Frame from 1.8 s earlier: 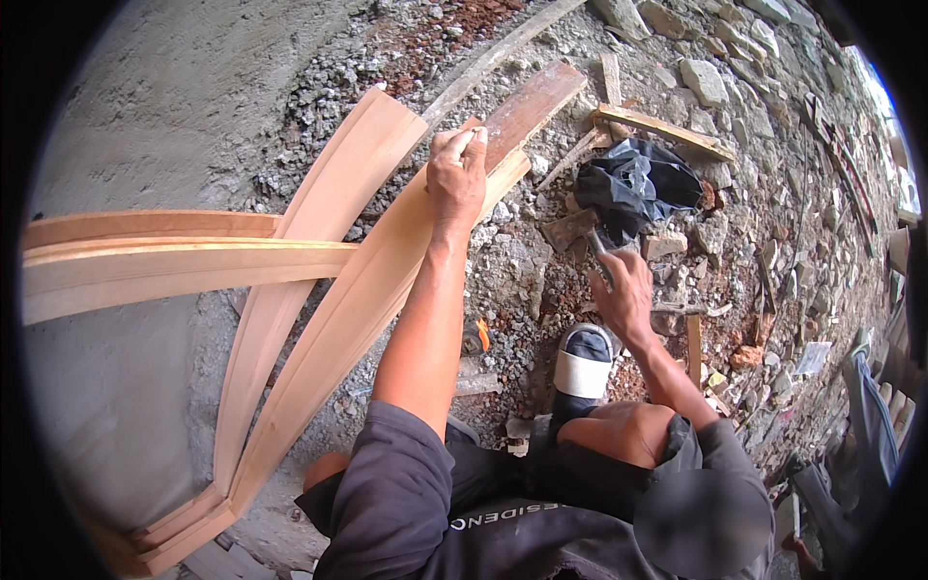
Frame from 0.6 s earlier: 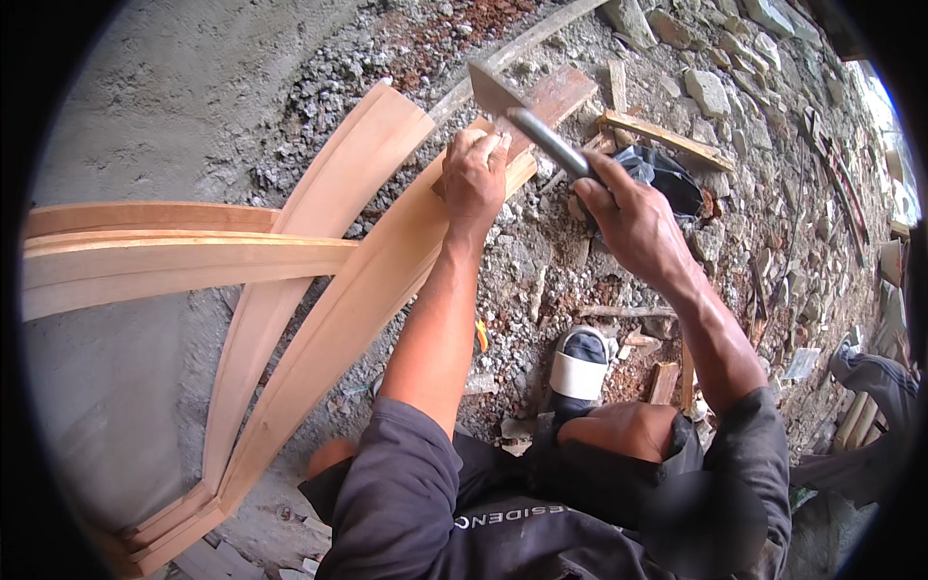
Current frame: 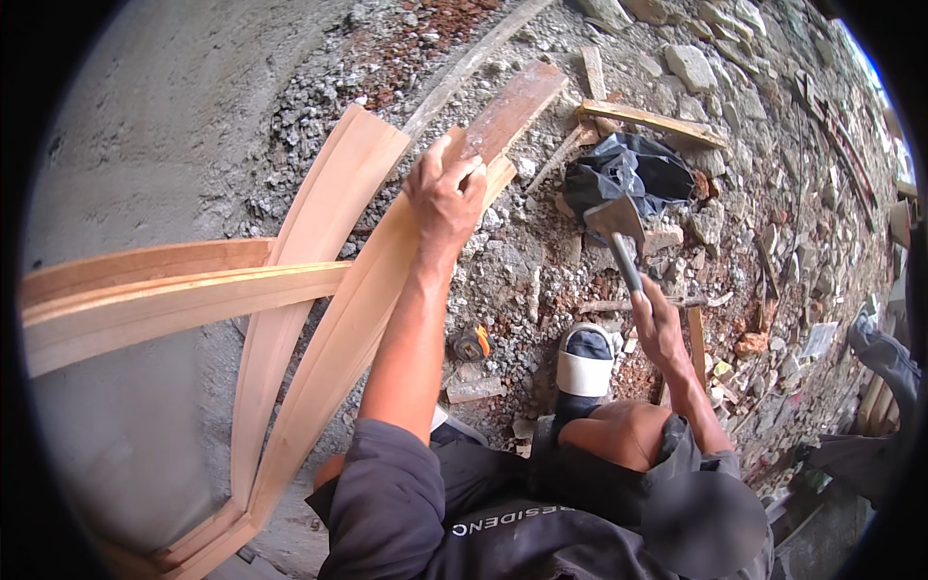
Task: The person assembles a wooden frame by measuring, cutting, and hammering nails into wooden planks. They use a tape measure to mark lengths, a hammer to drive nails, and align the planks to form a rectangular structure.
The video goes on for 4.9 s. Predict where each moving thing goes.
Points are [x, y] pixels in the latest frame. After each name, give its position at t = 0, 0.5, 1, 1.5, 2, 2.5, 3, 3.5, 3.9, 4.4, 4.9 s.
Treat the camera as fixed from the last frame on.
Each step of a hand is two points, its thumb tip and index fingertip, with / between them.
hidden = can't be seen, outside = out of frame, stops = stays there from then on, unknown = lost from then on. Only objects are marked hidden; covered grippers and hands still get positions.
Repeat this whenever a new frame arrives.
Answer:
hatchet with grey metal handle: [622, 252] [618, 282] [615, 267] [591, 205] [506, 141] [468, 81] [559, 14] [552, 81] [559, 75] [516, 150] [513, 168]
left hand: [478, 176]/[473, 153] [467, 192]/[469, 161] [471, 192]/[476, 163] [478, 190]/[482, 160] [482, 187]/[463, 165] stops
right hand: [638, 293]/[637, 269] [629, 321]/[626, 306] [627, 308]/[624, 289] [615, 253]/[614, 227] [574, 191]/[580, 161] [559, 149]/[563, 103] [580, 139]/[579, 101] [595, 155]/[594, 117] [573, 151]/[578, 119] [572, 184]/[588, 174] [584, 194]/[599, 174]

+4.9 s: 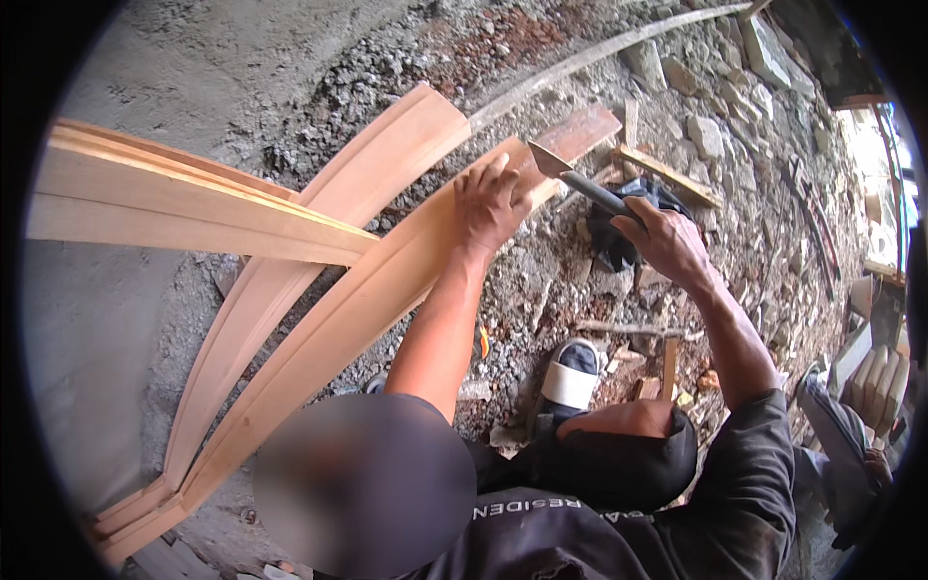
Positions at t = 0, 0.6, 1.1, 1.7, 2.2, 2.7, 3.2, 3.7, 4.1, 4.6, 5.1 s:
hatchet with grey metal handle: [579, 183] [575, 302] [577, 306] [577, 306] [577, 306] [577, 306] [577, 306] [577, 306] [572, 299] [600, 310] [595, 269]
left hand: [524, 195]/[512, 174] [493, 219]/[457, 173] [495, 217]/[452, 180] [508, 222]/[465, 181] [513, 221]/[469, 183] [510, 221]/[470, 174] [502, 204]/[487, 185] [534, 208]/[530, 209] [473, 173]/[470, 174] [489, 183]/[484, 181] [499, 182]/[491, 177]
right hand: [619, 219]/[630, 206] [587, 330]/[597, 322] [633, 213]/[629, 209] [637, 215]/[638, 207] [646, 212]/[648, 205] [644, 213]/[644, 206] [614, 227]/[618, 228] [593, 274]/[598, 263] [585, 330]/[596, 318] [594, 334]/[612, 341] [594, 299]/[603, 296]

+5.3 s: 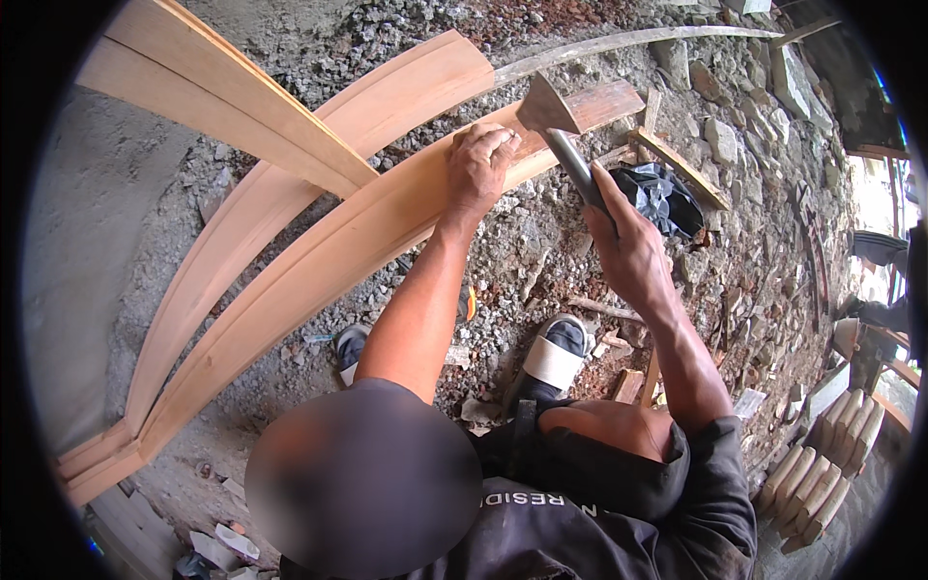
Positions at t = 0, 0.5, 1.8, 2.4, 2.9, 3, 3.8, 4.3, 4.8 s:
hatchet with grey metal handle: [568, 157] [553, 155] [556, 161] [627, 84] [616, 138] [567, 161] [578, 271] [582, 285] [582, 285]
narrow orange wooden strip: [683, 167] [683, 167] [683, 167] [683, 167] [683, 167] [683, 167] [683, 167] [680, 169] [709, 143]
left hand: [519, 142]/[513, 137] [517, 147]/[515, 139] [518, 176]/[496, 134] [500, 179]/[478, 138] [513, 176]/[487, 136] [517, 175]/[492, 134] [505, 168]/[478, 134] [503, 174]/[475, 136] [493, 160]/[471, 135]
right hand: [590, 215]/[597, 173] [581, 199]/[585, 167] [588, 196]/[594, 171] [618, 153]/[625, 120] [609, 184]/[615, 154] [592, 206]/[601, 190] [588, 301]/[602, 296] [686, 173]/[691, 166] [710, 181]/[711, 167]

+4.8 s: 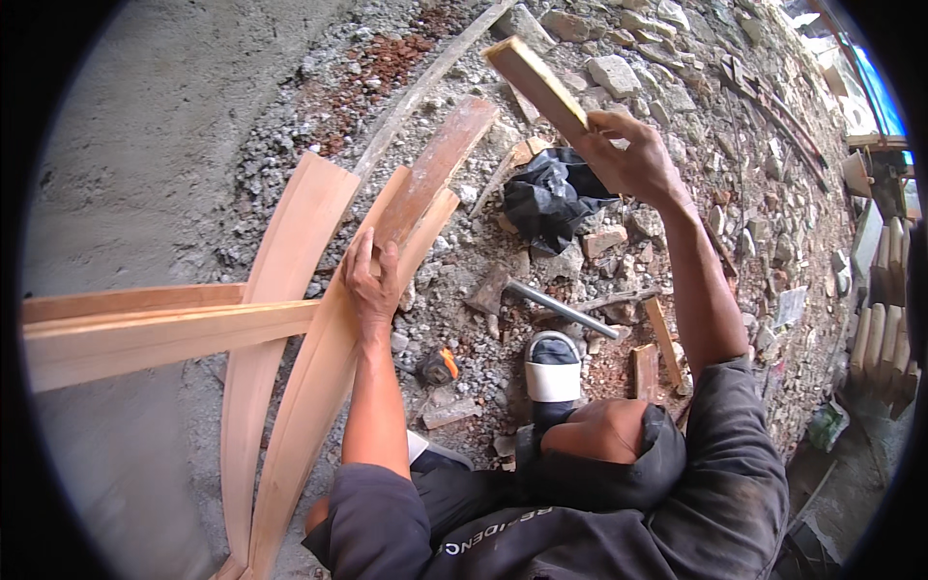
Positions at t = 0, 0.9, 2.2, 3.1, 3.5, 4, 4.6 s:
narrow orange wooden strip: [558, 104] [369, 164] [395, 145] [397, 144] [392, 149] [381, 152] [383, 152]
left hand: [387, 245]/[367, 230] [388, 196]/[366, 186] [385, 209]/[378, 199] [388, 209]/[378, 201] [405, 208]/[376, 199] stops
right hand: [587, 139]/[586, 121] [501, 154]/[497, 127] [481, 87]/[483, 100] [484, 94]/[484, 102] [484, 90]/[483, 100] [475, 95]/[486, 98] [467, 97]/[478, 97]

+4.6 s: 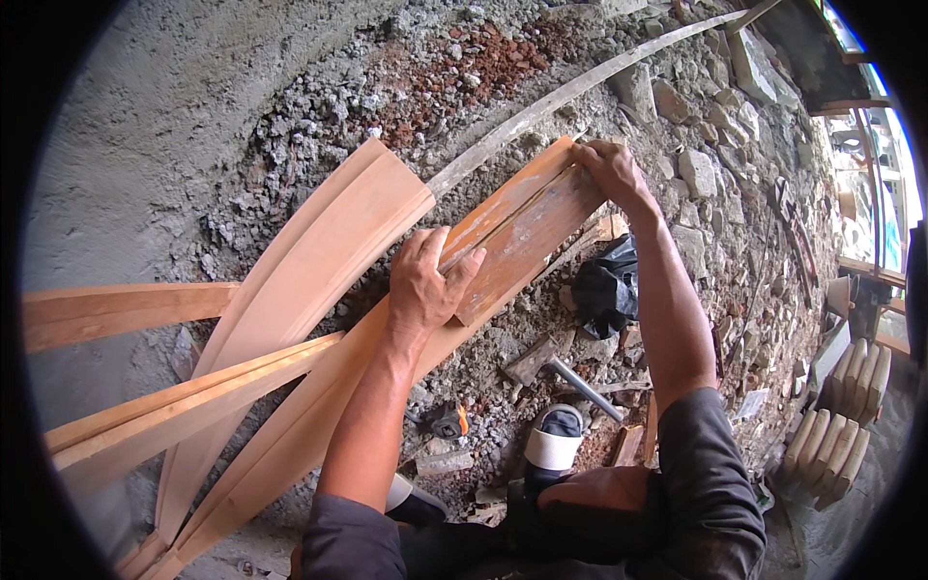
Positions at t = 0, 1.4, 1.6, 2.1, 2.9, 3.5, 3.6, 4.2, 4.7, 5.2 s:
left hand: [483, 257]/[442, 227] [472, 213]/[452, 216] [468, 213]/[450, 216] [466, 212]/[454, 205] [479, 215]/[472, 200] [482, 213]/[472, 205] [477, 210]/[464, 208] [466, 195]/[462, 190] [481, 203]/[470, 201] [478, 205]/[467, 202]
right hand: [578, 148]/[580, 148] [622, 272]/[621, 262] [624, 275]/[623, 265] [611, 273]/[607, 267] [514, 182]/[514, 175] [496, 224]/[494, 209] [496, 227]/[492, 210] [497, 237]/[489, 215] [495, 236]/[493, 214] [582, 393]/[591, 377]

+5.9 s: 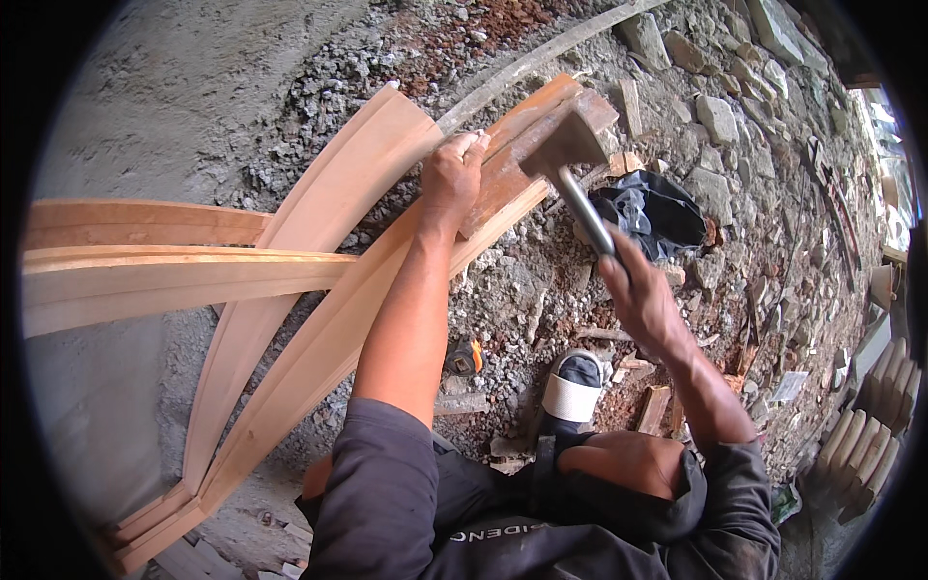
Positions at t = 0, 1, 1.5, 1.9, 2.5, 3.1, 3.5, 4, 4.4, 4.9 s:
hatchet with grey metal handle: [579, 203] [550, 110] [530, 150] [529, 153] [543, 119] [573, 301] stops
narrow orange wooden strip: [513, 123] [517, 126] [530, 111] [530, 117] [515, 128] [504, 126] stops
left hand: [483, 138]/[480, 138] [472, 135]/[452, 118] [470, 132]/[460, 126] [474, 133]/[463, 128] [464, 137]/[454, 130] [427, 164]/[422, 152] [423, 176]/[421, 168] [421, 176]/[416, 165] stops
right hand: [604, 265]/[605, 229] [570, 185]/[572, 136] [568, 197]/[563, 157] [567, 197]/[566, 160] [577, 197]/[585, 151] [623, 276]/[626, 272] [632, 215]/[637, 212] [632, 220]/[641, 218] [638, 232]/[639, 234] [628, 215]/[630, 211]

